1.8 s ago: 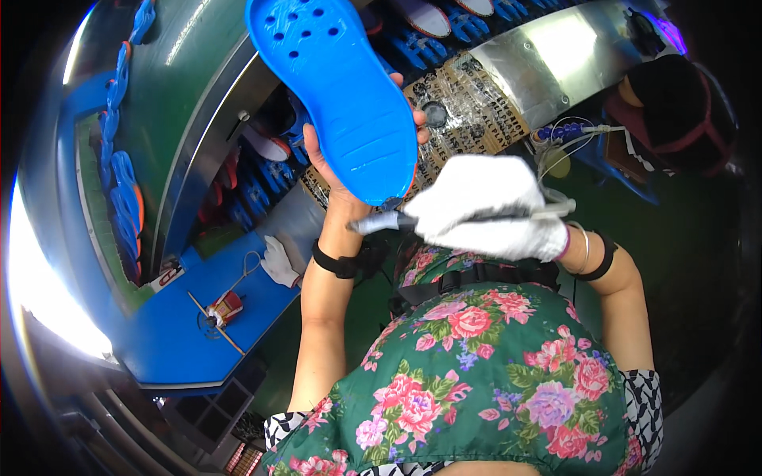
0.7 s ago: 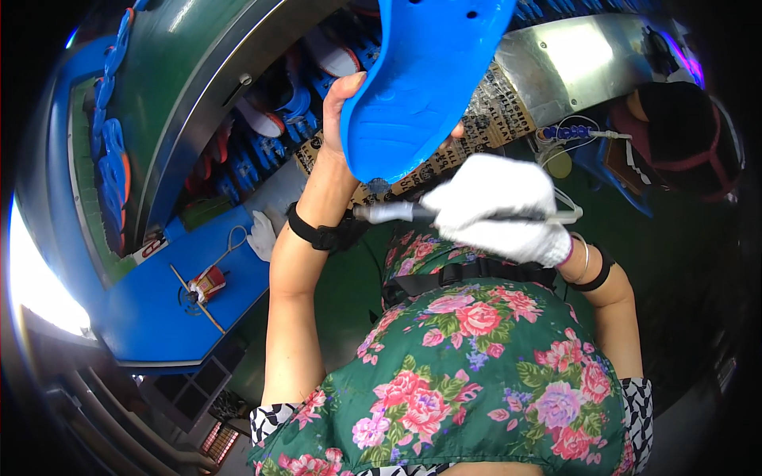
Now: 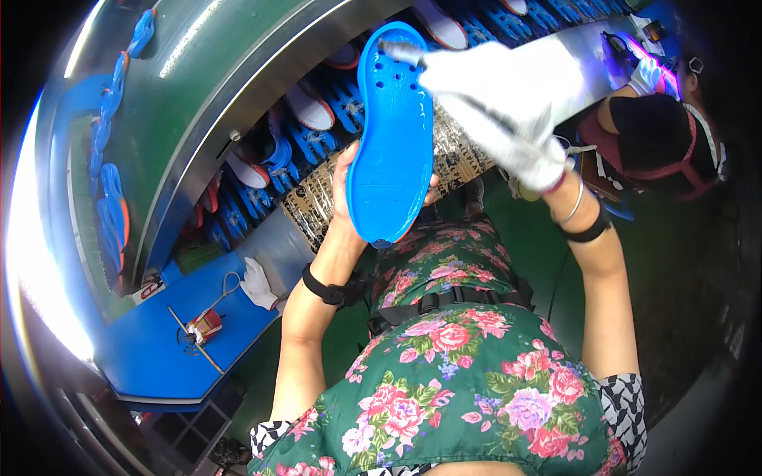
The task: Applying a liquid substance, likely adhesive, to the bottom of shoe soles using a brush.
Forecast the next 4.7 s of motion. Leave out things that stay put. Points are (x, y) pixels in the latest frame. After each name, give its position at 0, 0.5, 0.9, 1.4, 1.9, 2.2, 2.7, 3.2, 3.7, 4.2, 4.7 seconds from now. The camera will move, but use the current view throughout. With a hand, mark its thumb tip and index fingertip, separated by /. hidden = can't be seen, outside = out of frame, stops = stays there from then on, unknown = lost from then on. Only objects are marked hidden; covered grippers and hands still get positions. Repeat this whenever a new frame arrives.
glue brush with black handle and feed tube: (426, 61) (366, 218) (383, 256) (380, 188) (389, 197) (404, 181) (428, 166) (443, 138) (367, 128) (337, 149) (353, 117)
blue shoe sole with orange trim: (394, 133) (333, 111) (284, 139) (128, 175) (122, 175) stops
blue shoe sole with orange trim: hidden hidden hidden hidden hidden hidden outside (256, 94) (366, 155) (380, 152) (365, 158)
left hand: (348, 141)/(415, 132) (278, 134)/(363, 101) (239, 162)/(309, 114) (127, 227)/(143, 171) (132, 197)/(108, 230) (193, 100)/(171, 81) outside (282, 145)/(241, 113) (284, 167)/(358, 117) (310, 160)/(376, 120) (293, 165)/(349, 120)
right hand: (451, 95)/(434, 79) (395, 239)/(384, 235) (405, 252)/(397, 242) (400, 181)/(392, 168) (408, 193)/(401, 182) (425, 179)/(418, 169) (446, 170)/(441, 159) (468, 141)/(457, 126) (399, 139)/(392, 118) (386, 198)/(353, 173) (397, 158)/(373, 132)

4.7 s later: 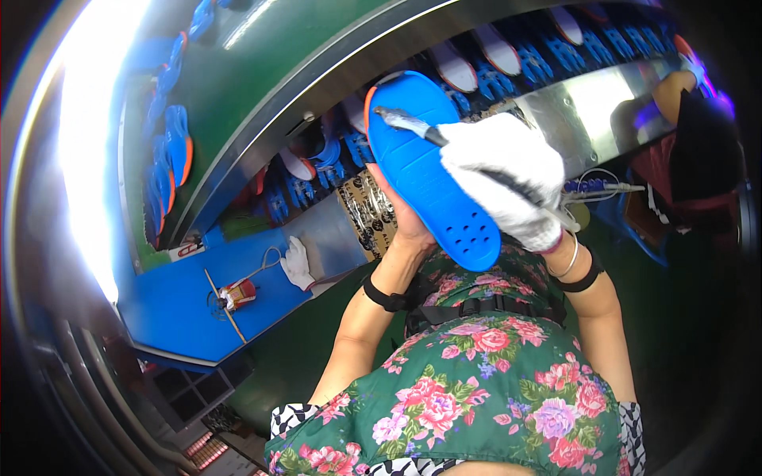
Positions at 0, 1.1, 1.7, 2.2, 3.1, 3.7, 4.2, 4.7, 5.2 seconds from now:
glue brush with black handle and feed tube: (435, 136) (435, 207) (452, 203) (441, 244) (489, 178) (476, 148) (445, 164) (467, 139) (453, 198)
blue shoe sole with orange trim: (429, 170) (396, 150) (391, 142) (415, 143) (462, 173) (450, 152) (454, 159) (429, 138) (417, 116)
left hand: (362, 167)/(416, 132) (328, 159)/(420, 122) (327, 145)/(413, 113) (345, 116)/(442, 112) (458, 177)/(469, 164) (390, 170)/(474, 148) (427, 172)/(470, 160) (402, 152)/(459, 126) (374, 132)/(455, 100)
right hand: (467, 178)/(452, 152) (451, 239)/(438, 229) (468, 234)/(465, 222) (461, 269)/(448, 264) (508, 191)/(504, 178) (505, 188)/(494, 164) (487, 222)/(463, 190) (488, 183)/(484, 164) (479, 220)/(474, 207)

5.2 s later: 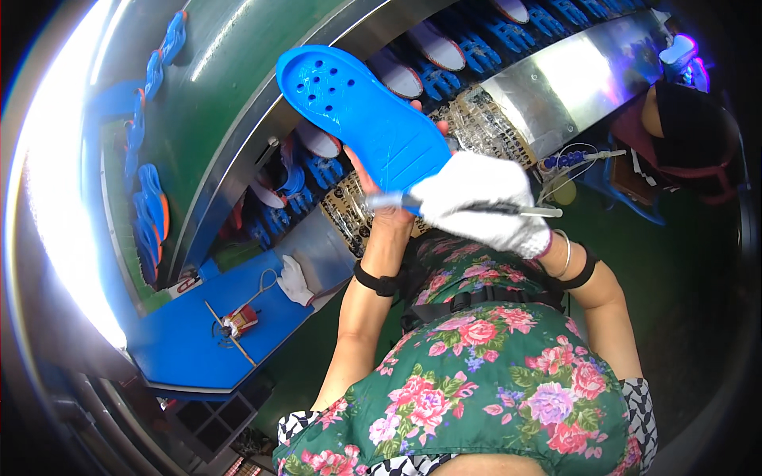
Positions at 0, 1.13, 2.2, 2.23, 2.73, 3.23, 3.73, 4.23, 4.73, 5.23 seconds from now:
glue brush with black handle and feed tube: (411, 201) (437, 205) (443, 220) (445, 197) (416, 230) (443, 159) (440, 182) (443, 184) (485, 169) (492, 159)
blue shoe sole with orange trim: (369, 125) (387, 123) (406, 127) (406, 130) (379, 150) (162, 143) (178, 148) (168, 129) stops
left hand: (331, 149)/(405, 102) (334, 145)/(415, 102) (362, 134)/(434, 126) (363, 137)/(432, 128) (337, 162)/(404, 137) (163, 182)/(196, 114) (205, 147)/(163, 174) (168, 162)/(149, 181) outside (219, 61)/(225, 51)
right hand: (441, 217)/(432, 206) (462, 226)/(455, 218) (467, 225)/(463, 212) (469, 210)/(466, 197) (450, 226)/(438, 223) (468, 160)/(460, 145) (459, 179)/(453, 167) (460, 184)/(453, 172) (499, 172)/(493, 162) (502, 163)/(495, 152)

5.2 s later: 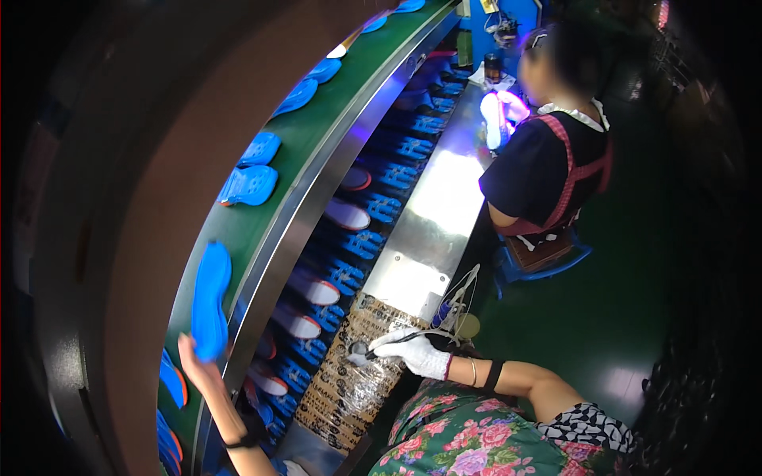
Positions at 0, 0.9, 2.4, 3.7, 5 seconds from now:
glue brush with black handle and feed tube: (373, 353) (305, 390) (319, 406) (365, 402) (352, 422)
blue shoe sole with orange trim: (211, 300) (315, 388) (325, 385) (314, 375) (326, 380)
left hand: (189, 342)/(190, 335) (288, 401)/(309, 368) (298, 403)/(324, 360) (288, 407)/(323, 354) (288, 374)/(327, 354)
right hand: (380, 352)/(374, 347) (321, 394)/(310, 382) (344, 399)/(326, 394) (393, 408)/(377, 407) (378, 425)/(360, 433)

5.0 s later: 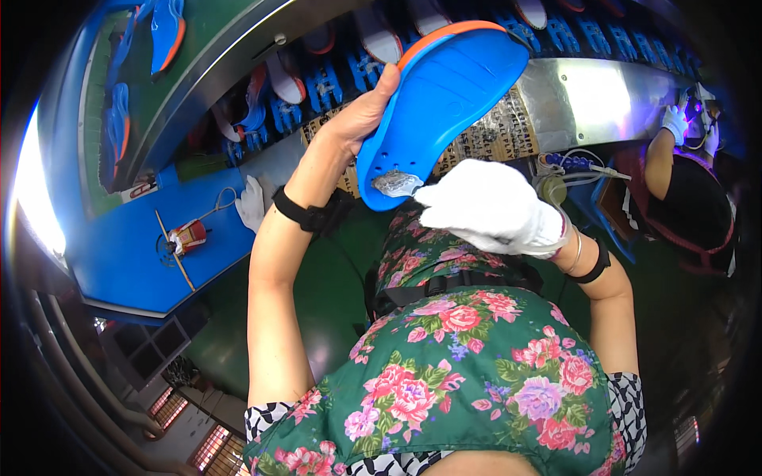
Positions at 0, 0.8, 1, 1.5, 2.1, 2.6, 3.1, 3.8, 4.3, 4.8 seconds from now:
glue brush with black handle and feed tube: (423, 193) (452, 121) (449, 143) (473, 75) (460, 51) (430, 129) (444, 121) (444, 161) (441, 200) (438, 180)
blue shoe sole with orange trim: (431, 109) (422, 118) (415, 130) (433, 94) (418, 81) (385, 46) (382, 32) (410, 36) (441, 57) (425, 49)
left hand: (381, 62)/(433, 82) (414, 117)/(433, 108) (356, 123)/(419, 113) (370, 124)/(453, 98) (380, 109)/(432, 83) (335, 84)/(434, 40) (312, 61)/(425, 18) (342, 60)/(434, 37) (363, 46)/(454, 46) (347, 47)/(443, 44)
right hand: (449, 222)/(427, 219) (478, 142)/(472, 125) (475, 168)/(470, 151) (502, 126)/(499, 98) (488, 118)/(484, 89) (463, 159)/(459, 139) (467, 169)/(459, 152) (467, 195)/(463, 187) (475, 236)/(462, 226) (467, 196)/(467, 183)

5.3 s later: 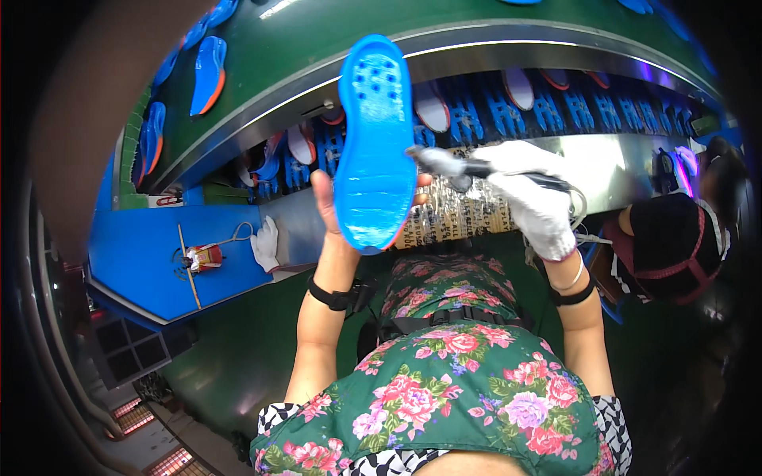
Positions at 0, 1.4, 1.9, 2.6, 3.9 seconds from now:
glue brush with black handle and feed tube: (475, 168) (520, 201) (494, 166) (456, 168) (437, 237)
blue shoe sole with orange trim: (376, 145) (254, 47) stops
blue shoe sole with orange trim: hidden (404, 26) (428, 158) (453, 183) (398, 152)
left hand: (304, 175)/(400, 144) (381, 56)/(374, 61) (438, 188)/(441, 152) (397, 164)/(450, 147) (330, 160)/(431, 142)
right hand: (496, 180)/(491, 161) (535, 209)/(535, 198) (511, 189)/(511, 164) (481, 210)/(479, 178) (454, 266)/(449, 260)

